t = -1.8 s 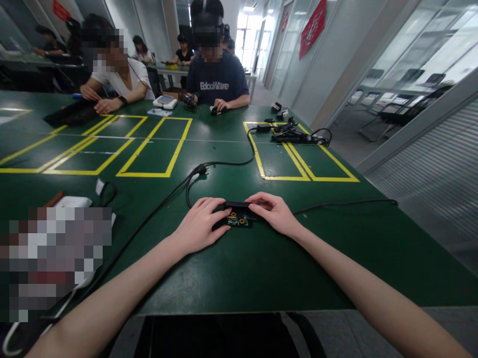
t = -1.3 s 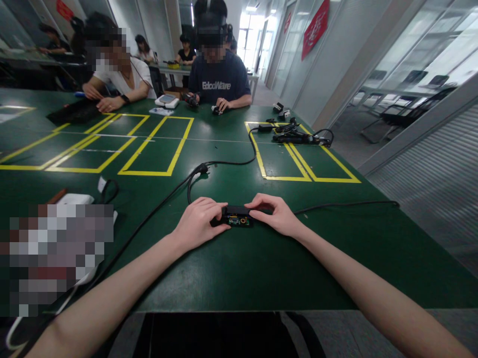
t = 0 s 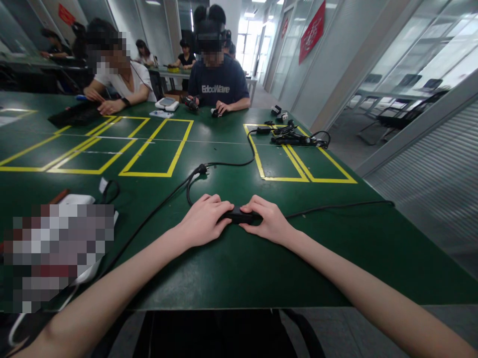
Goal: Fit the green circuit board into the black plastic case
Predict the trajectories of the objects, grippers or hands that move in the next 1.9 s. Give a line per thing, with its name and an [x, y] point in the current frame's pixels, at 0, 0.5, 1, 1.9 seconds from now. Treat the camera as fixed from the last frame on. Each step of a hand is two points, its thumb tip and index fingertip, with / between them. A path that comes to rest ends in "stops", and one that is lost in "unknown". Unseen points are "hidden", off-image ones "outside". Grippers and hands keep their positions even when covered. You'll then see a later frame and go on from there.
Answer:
left hand: [229, 219]/[233, 212] [231, 214]/[235, 208] [233, 217]/[233, 208] [239, 220]/[232, 213]
right hand: [242, 222]/[242, 216] [241, 218]/[239, 211] [240, 219]/[239, 211] [241, 224]/[234, 209]

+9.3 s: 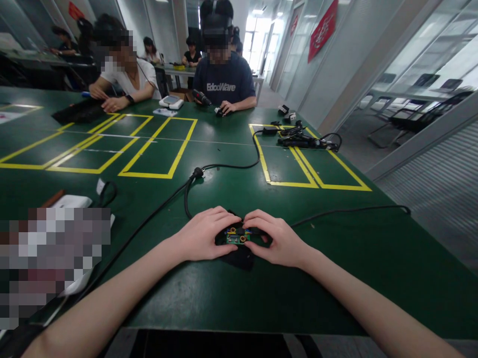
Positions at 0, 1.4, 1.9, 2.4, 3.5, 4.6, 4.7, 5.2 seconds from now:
black plastic case base: [240, 259] [241, 248] [241, 248] [241, 248] [241, 248] [241, 248] [241, 248] [239, 238]
black plastic case lid: [235, 220] [239, 214] [239, 214] [237, 207] [235, 213] stops
left hand: [235, 247]/[242, 226] [233, 244]/[240, 225] [234, 243]/[243, 215] [226, 227]/[234, 219] [219, 226]/[216, 229] [212, 242]/[211, 243] [212, 241]/[212, 244] [213, 233]/[214, 233]
right hand: [247, 242]/[241, 232] [246, 237]/[245, 231] [244, 240]/[245, 232] [240, 242]/[237, 214] [253, 231]/[254, 229] [255, 241]/[260, 244] [255, 242]/[260, 244] [252, 232]/[250, 234]

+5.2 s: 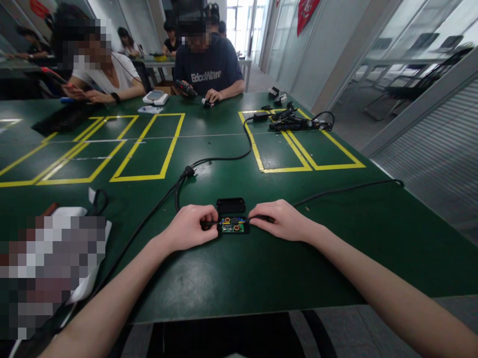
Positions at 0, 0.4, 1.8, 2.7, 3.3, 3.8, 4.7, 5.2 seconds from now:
black plastic case lid: [231, 205] [231, 205] [231, 205] [233, 206] [234, 207] [234, 211] [236, 219] [237, 220]
left hand: [212, 228]/[213, 228] [214, 226]/[215, 226] [215, 222]/[216, 227] [218, 209]/[218, 211] [216, 208]/[218, 210] [215, 208]/[217, 210] [222, 214]/[222, 218] [229, 213]/[231, 218]
right hand: [250, 222]/[249, 224] [252, 229]/[250, 225] [248, 228]/[250, 225] [247, 206]/[248, 207] [248, 208]/[249, 209] [250, 210]/[249, 213] [248, 217]/[251, 220] [245, 214]/[242, 216]

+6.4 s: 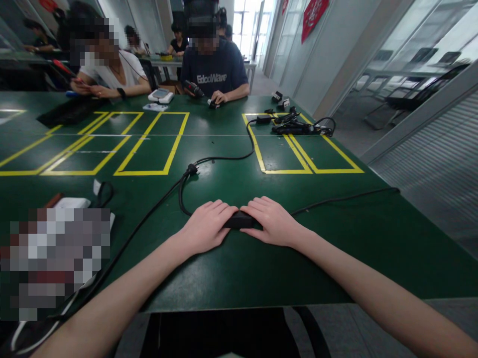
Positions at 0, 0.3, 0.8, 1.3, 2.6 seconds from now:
left hand: [228, 225]/[238, 214] [234, 228]/[238, 218] [238, 228]/[238, 214] [237, 226]/[236, 214] [237, 234]/[241, 228]

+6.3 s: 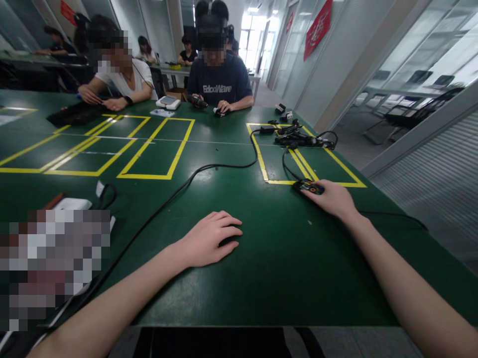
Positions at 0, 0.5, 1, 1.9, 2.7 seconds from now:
green circuit board with black power cords: hidden [248, 242] [248, 236] [242, 233] [239, 222]
black plastic case base: hidden [238, 248] [243, 261] [243, 248] [243, 248]
black plastic case lid: hidden [242, 224] [241, 218] [238, 214] [236, 207]
left hand: [237, 243]/[243, 238] [243, 251]/[245, 233] [240, 253]/[245, 223] [230, 230]/[228, 229] [227, 221]/[229, 215]

